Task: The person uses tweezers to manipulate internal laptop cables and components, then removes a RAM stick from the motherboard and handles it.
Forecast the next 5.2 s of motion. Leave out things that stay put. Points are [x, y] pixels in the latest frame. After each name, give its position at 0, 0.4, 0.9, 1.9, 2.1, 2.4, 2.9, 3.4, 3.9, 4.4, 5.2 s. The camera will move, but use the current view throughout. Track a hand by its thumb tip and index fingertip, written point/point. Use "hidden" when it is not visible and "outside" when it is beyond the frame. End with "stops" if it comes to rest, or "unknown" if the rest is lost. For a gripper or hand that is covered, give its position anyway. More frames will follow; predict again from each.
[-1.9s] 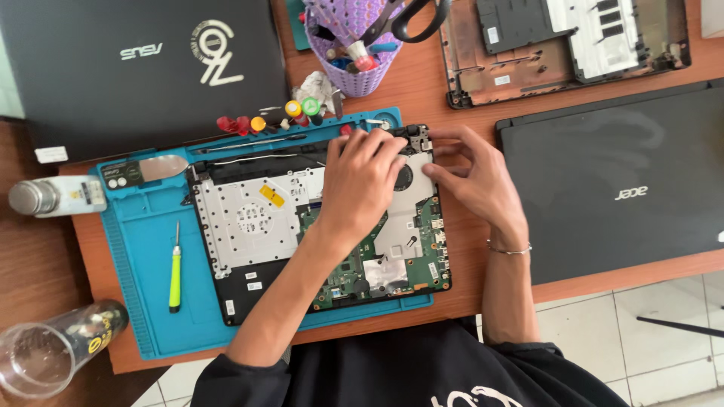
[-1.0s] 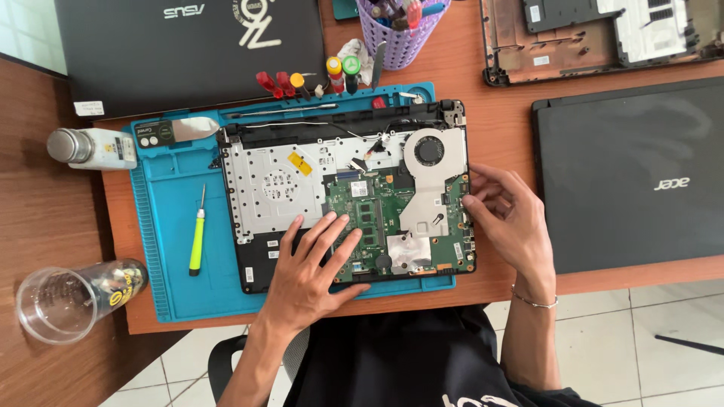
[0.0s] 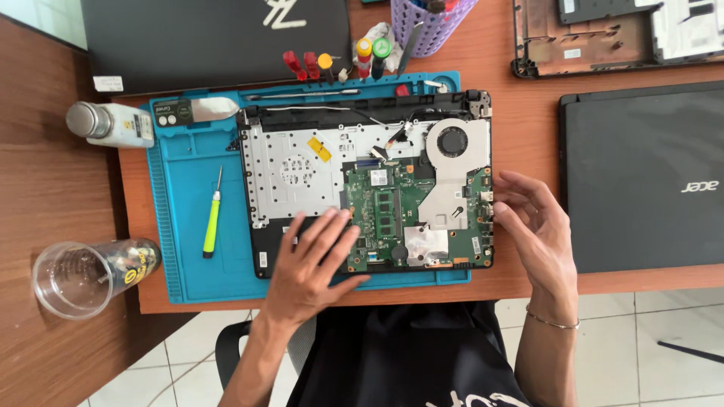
left hand: [369, 280]/[357, 229] [334, 281]/[310, 224] [334, 274]/[312, 223] [418, 223]/[419, 192] [418, 223]/[419, 192] [417, 222]/[419, 191] [417, 220]/[420, 190] [417, 220]/[420, 191] [428, 202]/[429, 165] [410, 184]/[428, 162] [414, 181]/[430, 163]
right hand: [498, 206]/[504, 175] [498, 212]/[506, 176] [468, 185]/[474, 173] [472, 184]/[478, 178] [472, 184]/[479, 179] [472, 184]/[479, 178] [473, 184]/[480, 178] [476, 182]/[481, 179] [505, 183]/[514, 152] [508, 198]/[524, 147] [505, 194]/[525, 146]

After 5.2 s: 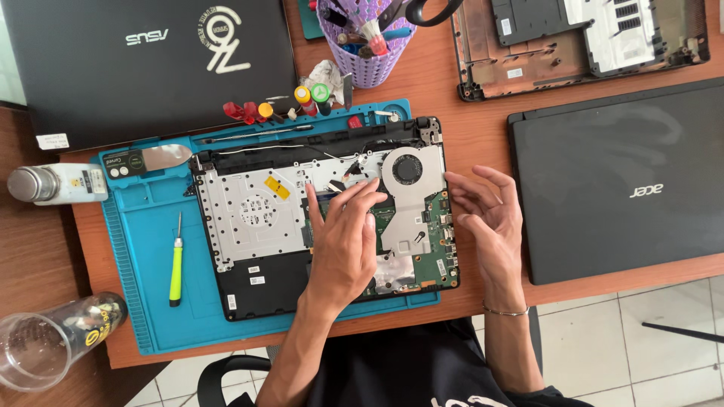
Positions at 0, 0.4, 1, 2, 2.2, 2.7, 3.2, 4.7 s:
left hand: [369, 217]/[382, 198] [368, 216]/[383, 200] [372, 217]/[383, 201] [334, 277]/[317, 243] [322, 314]/[296, 260] [319, 317]/[301, 265] [330, 314]/[311, 263] [330, 260]/[332, 245]
right hand: [462, 218]/[476, 170] [462, 222]/[476, 170] [461, 218]/[473, 170] [431, 254]/[439, 189] [425, 282]/[425, 205] [402, 302]/[379, 240] [396, 304]/[377, 241] [355, 282]/[340, 228]

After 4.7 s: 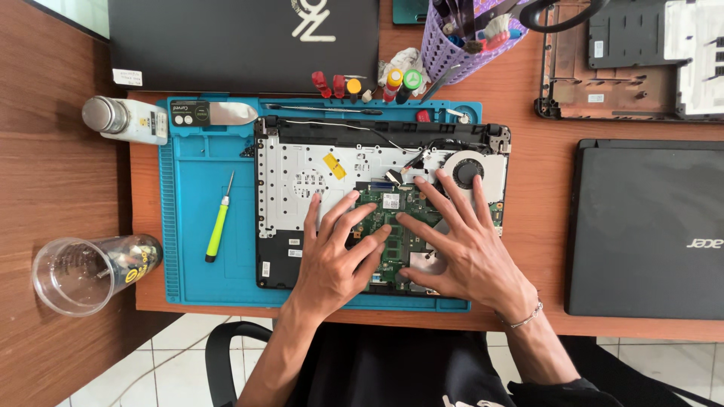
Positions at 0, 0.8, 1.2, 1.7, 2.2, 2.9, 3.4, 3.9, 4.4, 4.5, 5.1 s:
green RAM stick: [393, 240] [393, 240] [393, 240] [393, 240] [392, 236] [393, 238] [392, 237] [381, 235] [395, 243] [399, 247] [410, 227]
left hand: [380, 247]/[386, 232] [382, 246]/[386, 232] [384, 248]/[387, 231] [386, 277]/[385, 264] [388, 277]/[384, 273] [387, 240]/[379, 243] [387, 239]/[380, 245] [373, 232]/[366, 237] [386, 241]/[380, 244] [391, 244]/[384, 244] [382, 232]/[379, 227]
right hand: [402, 273]/[400, 217] [400, 272]/[394, 216] [398, 271]/[393, 214] [398, 271]/[395, 214] [399, 273]/[397, 210] [401, 269]/[407, 213] [401, 269]/[407, 214] [403, 269]/[409, 214] [409, 251]/[416, 205] [416, 251]/[417, 208] [430, 233]/[430, 211]

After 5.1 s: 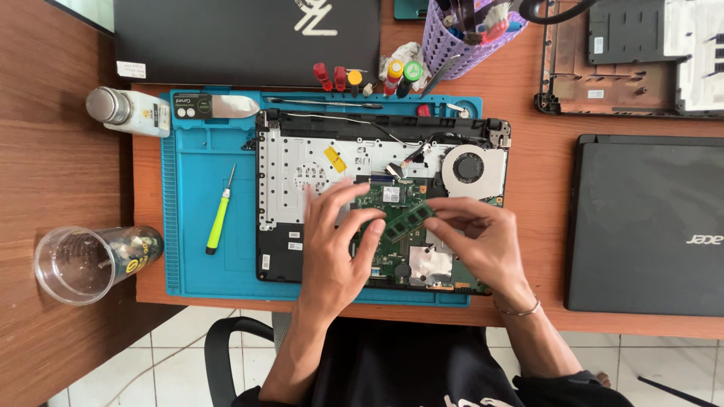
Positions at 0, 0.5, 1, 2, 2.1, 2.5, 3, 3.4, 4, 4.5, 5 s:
green RAM stick: [408, 219] [401, 220] [399, 220] [398, 218] [397, 218] [379, 221] [349, 211] [335, 181] [326, 164] stops
left hand: [381, 223]/[378, 218] [394, 234]/[392, 214] [390, 234]/[392, 207] [386, 238]/[383, 202] [384, 236]/[381, 203] [366, 236]/[363, 206] [336, 226]/[332, 197] [327, 197]/[321, 167] [315, 179]/[312, 149] [317, 180]/[314, 147] [281, 182]/[277, 157]
right hand: [429, 224]/[428, 203] [425, 234]/[426, 188] [417, 236]/[415, 199] [415, 234]/[418, 203] [414, 235]/[419, 204] [399, 237]/[402, 204] [416, 221]/[423, 189] [418, 217]/[422, 187] [416, 212]/[419, 182] [412, 216]/[412, 189] [405, 215]/[404, 188]

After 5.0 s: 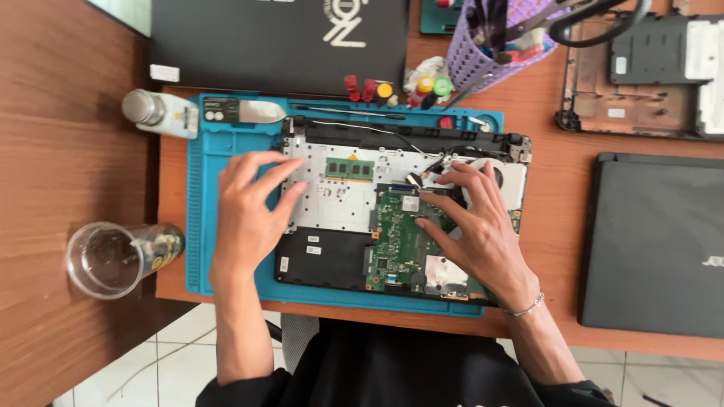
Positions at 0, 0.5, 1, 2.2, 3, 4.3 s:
lime-green screwdriver: [240, 215] [241, 217] [241, 197] hidden hidden hidden
left hand: [303, 187]/[302, 162] [244, 227]/[229, 218] [237, 210]/[229, 200] [398, 215]/[408, 202] [402, 213]/[408, 201] [410, 216]/[409, 205]

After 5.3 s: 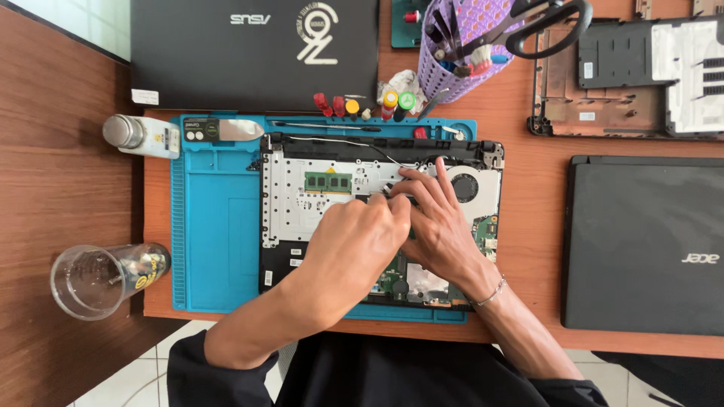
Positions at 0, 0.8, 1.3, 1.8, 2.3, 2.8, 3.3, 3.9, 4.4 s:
left hand: [378, 234]/[384, 211] [369, 238]/[379, 207] [385, 221]/[382, 214] [384, 228]/[384, 212] [381, 226]/[383, 214] stops

